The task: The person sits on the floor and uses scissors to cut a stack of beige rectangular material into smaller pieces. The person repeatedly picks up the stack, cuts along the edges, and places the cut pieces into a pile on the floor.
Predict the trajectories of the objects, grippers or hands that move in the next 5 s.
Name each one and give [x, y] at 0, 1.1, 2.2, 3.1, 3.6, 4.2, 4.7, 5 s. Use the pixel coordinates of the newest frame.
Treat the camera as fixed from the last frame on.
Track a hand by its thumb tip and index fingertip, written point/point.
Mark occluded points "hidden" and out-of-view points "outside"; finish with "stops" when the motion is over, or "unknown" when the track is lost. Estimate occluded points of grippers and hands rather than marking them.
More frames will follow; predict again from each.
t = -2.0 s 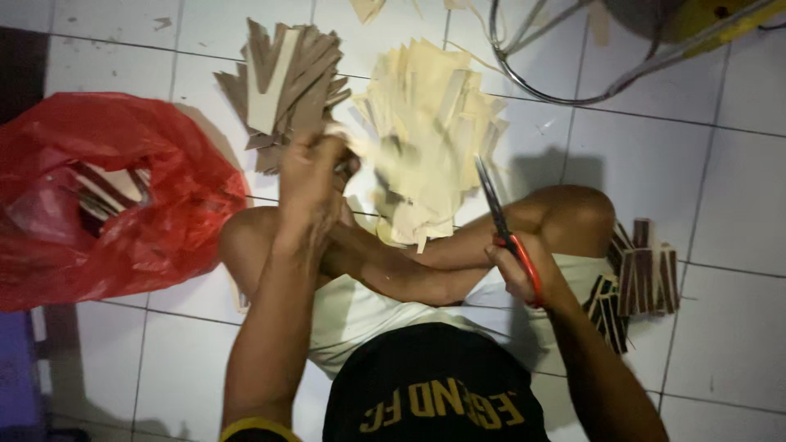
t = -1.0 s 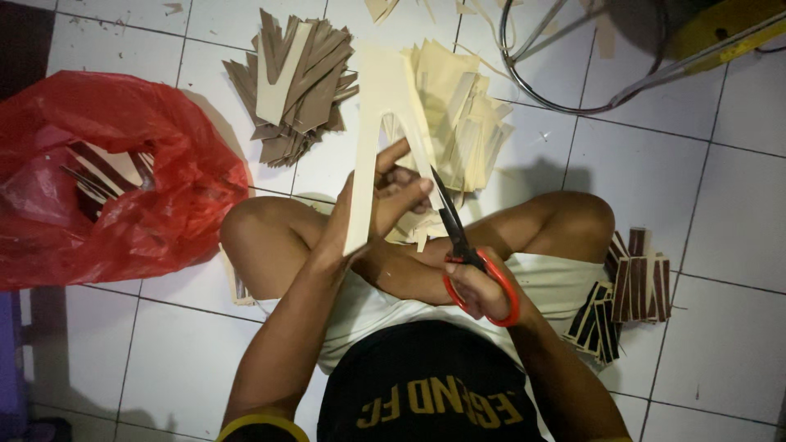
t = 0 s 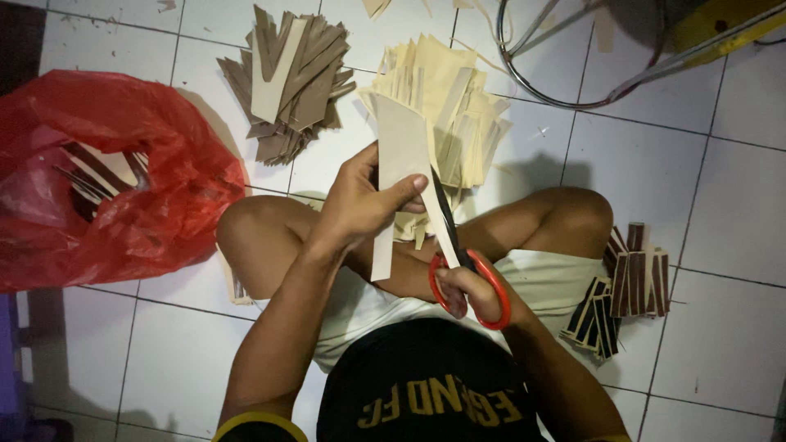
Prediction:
red-handled scissors: [458, 255] [465, 245] [466, 256] [486, 255] [484, 259] [466, 257] stops
beige V-shaped piece: [407, 172] [427, 211] [412, 230] [278, 81] stops
beige V-shaped piece: hidden [433, 124] [433, 124] [417, 121] [417, 111] [391, 102] [395, 109] [404, 114]
left hand: [419, 176]/[418, 154] [431, 187]/[423, 152] [424, 210]/[418, 209] [448, 147]/[400, 92] [426, 155]/[423, 137] [427, 166]/[428, 153] [431, 166]/[429, 148] [443, 181]/[442, 165]
right hand: [445, 273]/[448, 288] [450, 255]/[455, 282] [454, 264]/[456, 280] [467, 259]/[468, 272] [466, 265]/[468, 268] [454, 270]/[450, 278] [458, 275]/[465, 299] [454, 272]/[463, 292]

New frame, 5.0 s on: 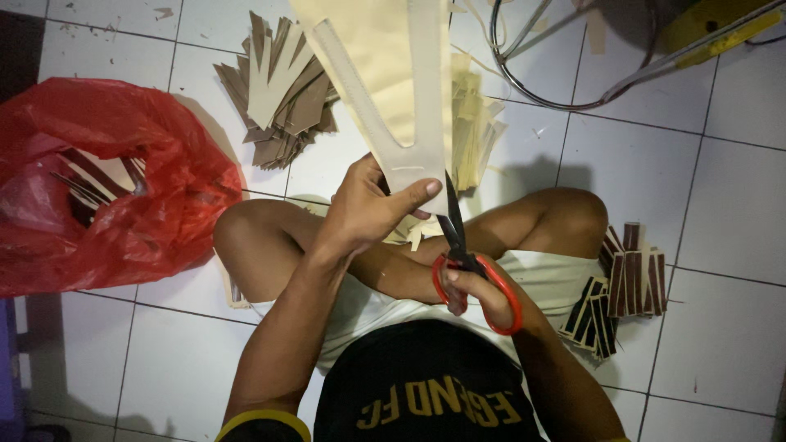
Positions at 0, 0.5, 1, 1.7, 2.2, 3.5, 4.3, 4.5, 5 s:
red-handled scissors: [461, 255] [466, 255] [465, 257] [466, 254] [462, 265] [465, 243] [473, 228] [478, 218] [514, 207]
beige V-shaped piece: [395, 117] [396, 113] [397, 116] [398, 140] [379, 131] [404, 171] [425, 208] [428, 217] [414, 241]
left hand: [436, 182]/[435, 167] [434, 174]/[432, 163] [433, 176]/[431, 162] [427, 164]/[427, 163] [409, 157]/[407, 160] [431, 183]/[432, 168] [450, 221]/[446, 211] [451, 225]/[453, 213] [415, 264]/[411, 221]
right hand: [449, 274]/[458, 293] [460, 275]/[464, 297] [456, 273]/[466, 299] [450, 269]/[459, 295] [471, 268]/[460, 301] [458, 233]/[448, 285] [473, 231]/[451, 259] [474, 216]/[460, 256] [505, 201]/[478, 234]

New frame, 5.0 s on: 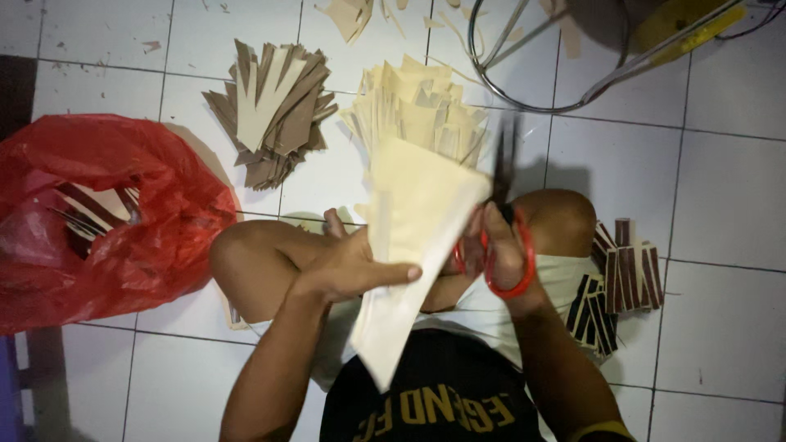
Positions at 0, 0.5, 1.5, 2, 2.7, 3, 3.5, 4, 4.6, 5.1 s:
red-handled scissors: [501, 211] [487, 222] [450, 263] [453, 262] [448, 270] [454, 261] [454, 269] [457, 271] [458, 270] [458, 278]
beige V-shaped piece: [405, 252] [354, 161] [386, 90] [399, 101] [396, 148] [406, 162] [407, 176] [413, 180] [425, 185] [417, 204]
left hand: [409, 274]/[404, 231] [428, 203]/[431, 199] [409, 191]/[403, 168] [417, 210]/[410, 167] [396, 188]/[394, 156] [409, 204]/[411, 178] [395, 194]/[390, 167] [391, 183]/[386, 160] [362, 188]/[362, 168] [396, 206]/[399, 189]
right hand: [491, 206]/[468, 240] [462, 227]/[451, 245] [443, 275]/[446, 292] [443, 274]/[457, 296] [438, 283]/[445, 304] [443, 278]/[447, 300] [443, 281]/[442, 286] [445, 285]/[454, 305] [446, 281]/[454, 298] [450, 295]/[464, 312]

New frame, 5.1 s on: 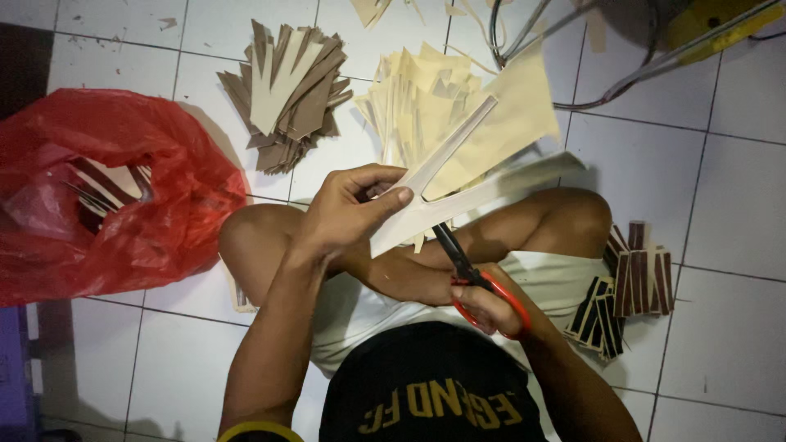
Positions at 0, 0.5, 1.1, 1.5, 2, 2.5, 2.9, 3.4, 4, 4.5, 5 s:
red-handled scissors: [467, 273] [464, 270] [460, 267] [456, 260] [460, 250] [461, 255] [459, 261] [463, 248] [485, 247] [451, 260] [453, 254]
beige V-shaped piece: [430, 196] [441, 191] [443, 197] [433, 187] [449, 214] [457, 247] [456, 265] [388, 271] [376, 259] [346, 117] [387, 114]
left hand: [408, 196]/[412, 180] [421, 202]/[419, 173] [420, 198]/[411, 155] [412, 182]/[390, 138] [429, 214]/[412, 157] [430, 204]/[424, 151] [427, 190]/[417, 154] [417, 196]/[422, 186] [399, 194]/[406, 181] [400, 181]/[397, 163] [428, 197]/[424, 159]
right hand: [457, 290]/[470, 308] [454, 283]/[461, 303] [452, 283]/[454, 299] [444, 277]/[455, 302] [447, 260]/[429, 274] [453, 264]/[433, 265] [446, 267]/[426, 268] [452, 270]/[450, 284] [473, 260]/[475, 268] [441, 275]/[441, 280] [443, 271]/[453, 290]

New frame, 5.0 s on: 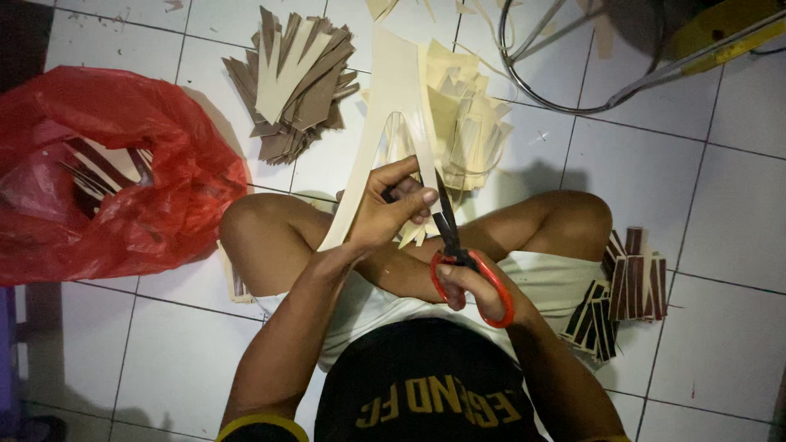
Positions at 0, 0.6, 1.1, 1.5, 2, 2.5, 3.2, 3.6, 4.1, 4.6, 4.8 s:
red-handled scissors: [456, 252] [456, 246] [459, 265] [459, 263] [462, 262] [460, 257] [471, 246] [482, 260] [460, 251] [483, 261] [490, 271]
beige V-shaped piece: [397, 108] [402, 130] [396, 160] [402, 164] [412, 181] [412, 186] [430, 207] [402, 204] [412, 235] [365, 161] [288, 86]
left hand: [434, 193]/[431, 155] [429, 208]/[409, 152] [401, 167]/[394, 137] [413, 171]/[410, 154] [424, 189]/[423, 158] [417, 174]/[416, 147] [435, 192]/[433, 162] [404, 182]/[406, 160] [431, 210]/[432, 216] [337, 132]/[334, 126] [256, 86]/[242, 72]
right hand: [445, 268]/[454, 287] [444, 261]/[450, 280] [449, 279]/[451, 295] [448, 276]/[456, 296] [455, 279]/[451, 298] [449, 268]/[441, 277] [460, 262]/[455, 284] [468, 269]/[474, 290] [444, 263]/[445, 257] [463, 261]/[466, 274] [471, 273]/[472, 282]

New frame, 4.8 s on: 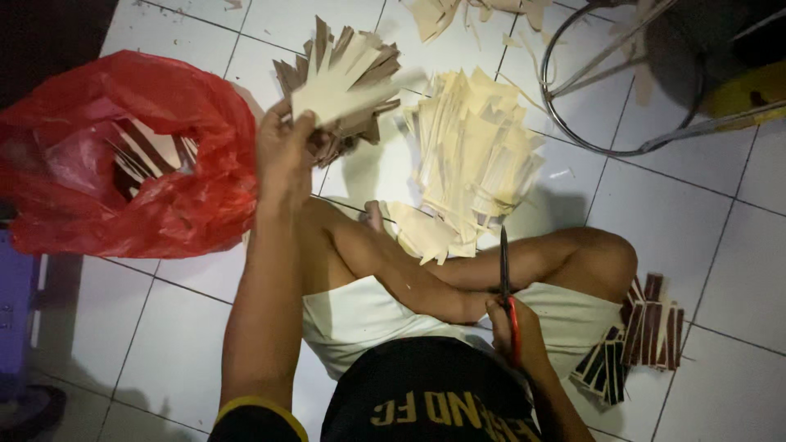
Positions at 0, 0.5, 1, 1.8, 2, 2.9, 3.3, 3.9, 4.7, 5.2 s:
red-handled scissors: [507, 298] [499, 300] [534, 286] [552, 301] [548, 301] [516, 291] [495, 299] [524, 256] [486, 290] [491, 293]
beige V-shaped piece: hidden [459, 145] [459, 145] [467, 160] [453, 166] [438, 168] [437, 145] [462, 176] [437, 141] [446, 155]
left hand: [312, 94]/[298, 79] [488, 198]/[444, 143] [513, 197]/[497, 152] [479, 189]/[448, 127] [469, 209]/[436, 146] [458, 223]/[450, 209] [463, 194]/[458, 179] [461, 216]/[451, 228] [462, 205]/[454, 177] [473, 219]/[467, 193]
right hand: [488, 298]/[487, 307] [482, 299]/[486, 305] [514, 281]/[508, 276] [531, 296]/[529, 318] [527, 296]/[522, 310] [491, 296]/[492, 295] [475, 309]/[482, 312] [488, 263]/[502, 265] [475, 306]/[474, 320] [481, 306]/[484, 329]

